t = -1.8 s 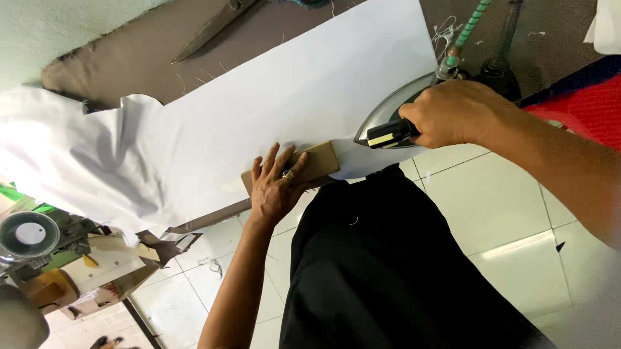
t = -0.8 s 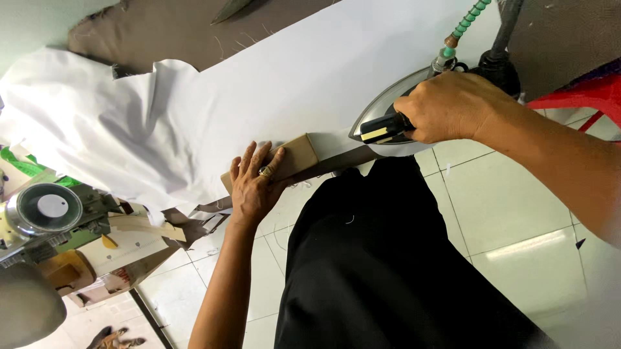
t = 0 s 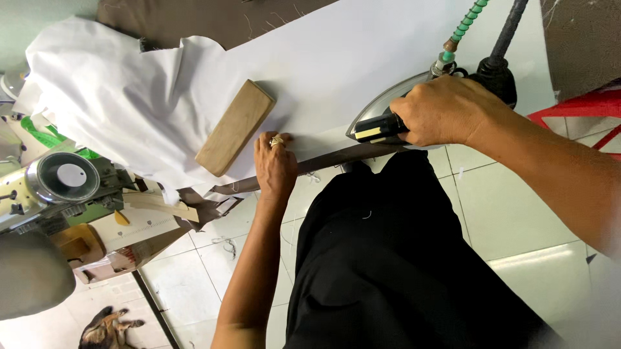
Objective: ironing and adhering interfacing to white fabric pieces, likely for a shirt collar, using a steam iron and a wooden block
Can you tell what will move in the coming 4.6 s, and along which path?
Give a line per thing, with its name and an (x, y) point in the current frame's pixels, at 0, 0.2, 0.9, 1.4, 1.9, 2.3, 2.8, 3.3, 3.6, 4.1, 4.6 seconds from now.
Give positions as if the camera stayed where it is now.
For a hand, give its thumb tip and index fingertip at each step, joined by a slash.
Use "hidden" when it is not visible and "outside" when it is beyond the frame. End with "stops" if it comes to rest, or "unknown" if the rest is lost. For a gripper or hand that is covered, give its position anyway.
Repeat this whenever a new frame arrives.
steam iron with black handle: (417, 111) (418, 111) (413, 113) (396, 117) (385, 120) (337, 132) (307, 138) stops
left hand: (285, 154)/(289, 142) (286, 151)/(290, 144) (308, 176)/(315, 158) (310, 150)/(307, 150) (293, 160)/(286, 149) (292, 173)/(262, 156) (281, 174)/(259, 160) (281, 174)/(260, 162) (280, 174)/(258, 162) (279, 256)/(272, 242) outside
right hand: (401, 139)/(412, 118) (399, 141)/(412, 118) (394, 140)/(404, 119) (379, 145)/(389, 123) (365, 147)/(376, 129) (310, 149)/(320, 146) (287, 152)/(297, 154) (286, 150)/(297, 155) (287, 150)/(297, 155) (292, 151)/(293, 156) (284, 153)/(294, 155)

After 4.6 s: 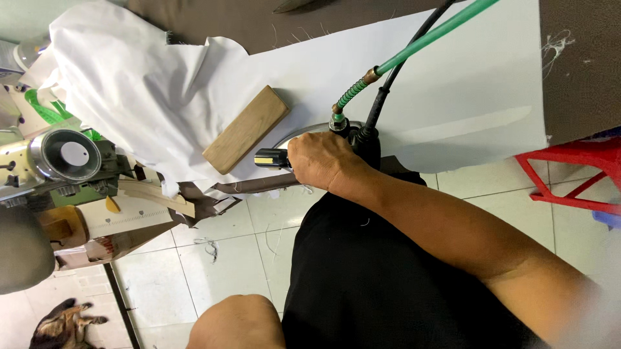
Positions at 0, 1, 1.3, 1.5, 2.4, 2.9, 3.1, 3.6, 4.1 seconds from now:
steam iron with black handle: (320, 148) (316, 150) (323, 150) (329, 149) (355, 146) (382, 139) (397, 134) (447, 125) (486, 115)
wooden block: (245, 130) (245, 130) (246, 129) (246, 129) (246, 131) (272, 154) (284, 164) (333, 152) (368, 144)
left hand: outside (253, 125)/(236, 103) (272, 134)/(252, 97) (273, 133)/(252, 97) (273, 133)/(253, 98) (297, 164)/(288, 126) (311, 179)/(310, 143) (363, 170)/(368, 132) (396, 163)/(408, 123)
right hand: (299, 162)/(307, 165) (298, 158)/(306, 167) (304, 158)/(311, 164) (313, 159)/(320, 165) (331, 152)/(338, 156) (356, 142)/(367, 143) (369, 136)/(382, 136) (419, 116)/(436, 118) (468, 102)/(483, 109)

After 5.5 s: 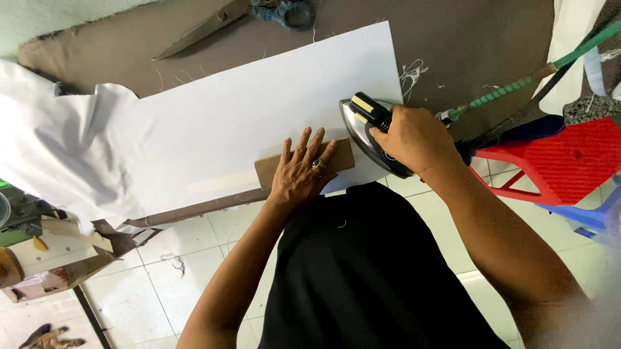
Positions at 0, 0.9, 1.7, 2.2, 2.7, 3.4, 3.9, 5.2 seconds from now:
steam iron with black handle: (393, 136) (432, 123) outside outside outside stops
wooden block: (305, 164) (344, 154) (375, 143) (397, 126) (398, 122) (260, 111) (257, 112) (104, 127)
white fabric strips with rounded ends: (568, 53) (568, 53) (568, 53) (568, 53) (568, 53) (584, 38) outside (187, 62)
left hand: (335, 176)/(337, 142) (372, 164)/(375, 129) (405, 150)/(407, 116) (431, 136)/(433, 98) (431, 136)/(434, 97) (291, 113)/(277, 73) (277, 125)/(252, 96) (154, 140)/(134, 125)
right hand: (374, 127)/(396, 129) (417, 116)/(438, 116) outside (470, 12)/outside (613, 14)/(615, 9) (561, 14)/(579, 8) outside (279, 144)/(274, 123)

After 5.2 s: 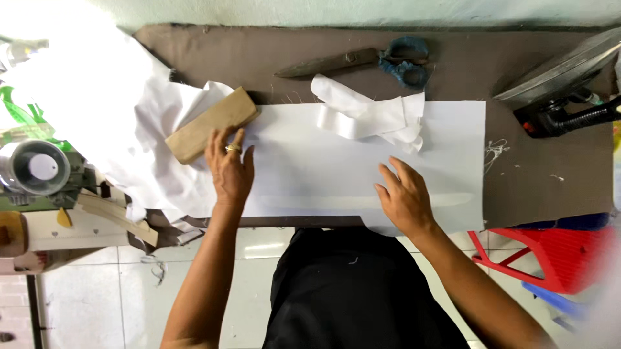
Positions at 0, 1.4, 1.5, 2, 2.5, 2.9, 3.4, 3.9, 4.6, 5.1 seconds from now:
white fabric collar piece with square ends: hidden (285, 145) (341, 140) (372, 118) (245, 100) (190, 145) (296, 161) (337, 182) (456, 152) (476, 112)
narrow folded white fabric strip: (364, 120) (364, 120) (364, 120) (364, 120) (364, 120) (346, 110) (344, 100) stops
left hand: (252, 149)/(243, 131) (305, 154)/(299, 157) (349, 154)/(343, 152) (379, 116)/(365, 123) (243, 98)/(213, 143) (199, 162)/(184, 179) (305, 178)/(295, 176) (378, 190)/(379, 175) (366, 215)/(367, 200) (321, 191)/(319, 188)
right hand: (378, 183)/(382, 164) (388, 137)/(382, 135) (392, 137)/(375, 134) (451, 118)/(451, 115) (386, 155)/(388, 157) (342, 101)/(348, 90) (336, 154)/(334, 141) (478, 165)/(474, 160) (549, 133)/(558, 140) (480, 135)/(484, 135)

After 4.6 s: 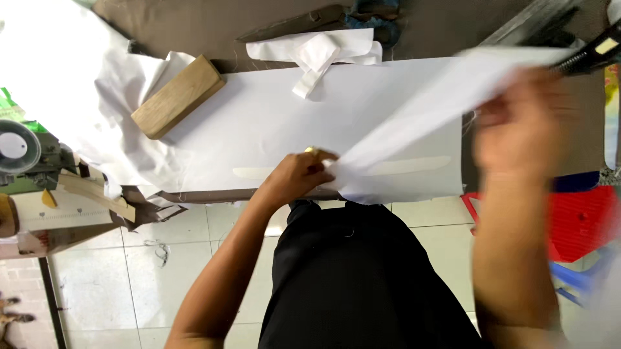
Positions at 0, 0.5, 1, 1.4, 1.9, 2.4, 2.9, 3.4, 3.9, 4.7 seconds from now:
white fabric collar piece with square ends: (427, 109) (439, 60) (354, 129) (352, 129) (340, 136) (341, 139) stops
left hand: (331, 178)/(334, 164) (287, 156)/(287, 154) (255, 157)/(248, 154) (268, 142)/(259, 145) (244, 146)/(226, 131) (238, 149)/(217, 134) (241, 164)/(224, 151) (320, 173)/(305, 140) (312, 170)/(293, 139) (288, 173)/(263, 147)
right hand: (514, 75)/(524, 82) (430, 78)/(437, 80) (461, 128)/(457, 130) (451, 106)/(455, 111) (440, 134)/(452, 125) (440, 133)/(454, 124) (429, 146)/(447, 133) (328, 178)/(335, 144) (481, 144)/(503, 133) (451, 118)/(457, 121)

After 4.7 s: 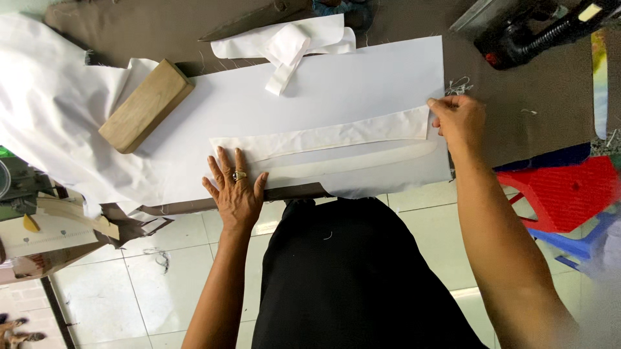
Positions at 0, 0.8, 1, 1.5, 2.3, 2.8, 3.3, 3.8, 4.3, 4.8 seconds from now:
left hand: (267, 175)/(238, 151) (225, 186)/(187, 174) (250, 183)/(216, 162) (263, 172)/(232, 146) (282, 169)/(258, 140) (285, 163)/(260, 137) (405, 139)/(408, 134) (419, 139)/(424, 123) (419, 143)/(429, 129) (340, 156)/(345, 139)
right hand: (429, 102)/(436, 105) (387, 142)/(407, 115) (365, 160)/(387, 123) (358, 160)/(385, 122) (419, 119)/(452, 96) (444, 116)/(450, 102) (458, 121)/(452, 111) (442, 120)/(431, 106) (466, 109)/(463, 92) (444, 117)/(442, 100)

